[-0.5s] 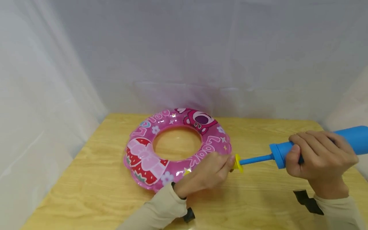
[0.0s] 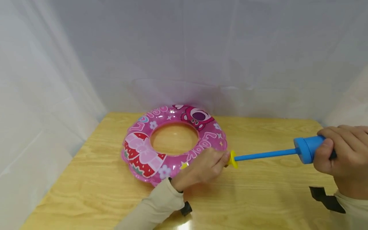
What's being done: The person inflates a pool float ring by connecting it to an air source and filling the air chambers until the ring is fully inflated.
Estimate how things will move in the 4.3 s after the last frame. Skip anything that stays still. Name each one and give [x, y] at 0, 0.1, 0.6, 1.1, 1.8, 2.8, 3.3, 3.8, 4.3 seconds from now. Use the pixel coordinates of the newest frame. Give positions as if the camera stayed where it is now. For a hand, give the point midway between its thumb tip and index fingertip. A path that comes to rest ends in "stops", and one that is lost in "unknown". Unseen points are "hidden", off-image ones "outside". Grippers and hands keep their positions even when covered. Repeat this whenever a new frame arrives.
blue hand pump with yellow nozzle: [315, 149] [318, 147] [310, 142] [290, 145] [260, 150] [292, 140] [314, 140] [302, 139] [278, 141]

